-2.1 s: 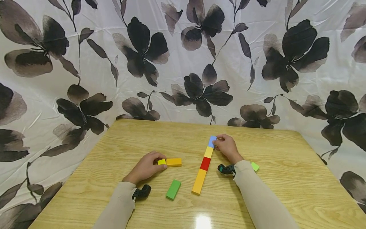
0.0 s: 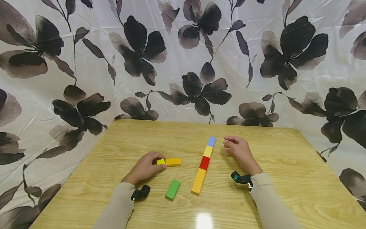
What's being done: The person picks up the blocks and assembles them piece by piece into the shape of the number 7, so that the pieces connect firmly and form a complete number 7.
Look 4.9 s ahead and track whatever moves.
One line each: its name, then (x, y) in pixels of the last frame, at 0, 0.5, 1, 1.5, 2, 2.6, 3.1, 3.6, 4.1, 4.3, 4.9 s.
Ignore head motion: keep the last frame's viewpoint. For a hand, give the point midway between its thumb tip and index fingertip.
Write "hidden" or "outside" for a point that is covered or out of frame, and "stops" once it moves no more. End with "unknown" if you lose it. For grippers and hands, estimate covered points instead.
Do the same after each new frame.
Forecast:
right hand: (219, 139) (231, 141) (241, 144) (244, 146) (248, 152) (247, 159) (246, 163) (245, 164) (245, 165) (245, 164) (243, 157)

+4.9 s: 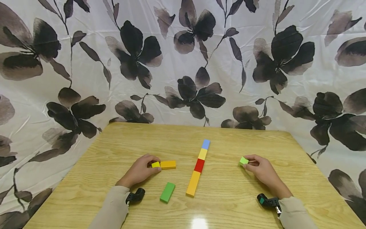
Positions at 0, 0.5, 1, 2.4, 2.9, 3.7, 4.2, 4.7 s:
small light green cube: (244, 162) (242, 156) (235, 151) (225, 142) (220, 140) (214, 136) (210, 136) (207, 136)
right hand: (237, 159) (235, 154) (229, 149) (219, 141) (215, 139) (210, 135) (206, 135) (203, 134)

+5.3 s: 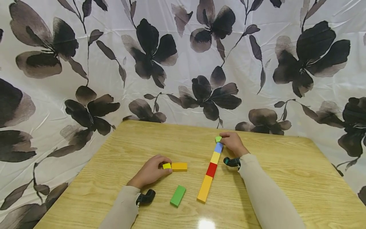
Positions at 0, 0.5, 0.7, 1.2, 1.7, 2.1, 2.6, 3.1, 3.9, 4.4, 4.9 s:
right hand: (215, 137) (214, 137) (214, 137) (214, 137) (217, 137) (220, 141) (220, 147) (219, 150) (218, 154) (217, 157) (213, 159)

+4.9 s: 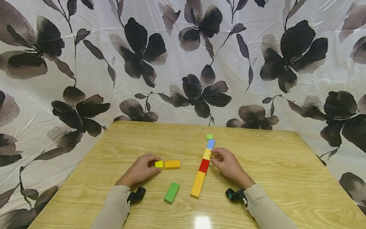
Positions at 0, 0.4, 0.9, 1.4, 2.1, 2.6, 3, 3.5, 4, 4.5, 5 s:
small bright yellow cube: (159, 164) (159, 162) (161, 159) (165, 157) (169, 154) (173, 152) (177, 152) (183, 149) (186, 148) (188, 144) (191, 142)
left hand: (157, 164) (157, 161) (159, 158) (162, 156) (166, 152) (171, 151) (175, 151) (180, 149) (184, 147) (186, 144) (189, 142)

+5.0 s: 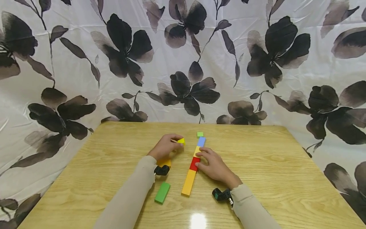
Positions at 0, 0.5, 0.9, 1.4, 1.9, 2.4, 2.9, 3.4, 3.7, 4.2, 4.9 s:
small bright yellow cube: (181, 141) (184, 141) (188, 140) (192, 137) (193, 135) stops
left hand: (178, 141) (182, 141) (184, 140) (188, 137) (190, 135) (190, 135) (190, 134) (188, 134) (189, 134) (189, 134) (181, 132)

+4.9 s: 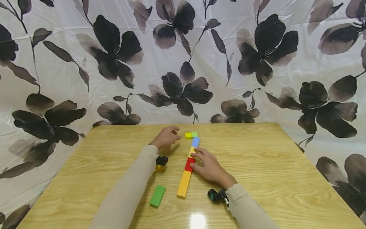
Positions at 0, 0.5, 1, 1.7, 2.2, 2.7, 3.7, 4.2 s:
orange rectangular block: (161, 168) (161, 168) (161, 168) (161, 168) (161, 168) (158, 166) (158, 161) (159, 159)
left hand: (175, 133) (168, 141) (162, 149) (154, 157) (152, 161) (155, 165) (155, 160) (156, 158)

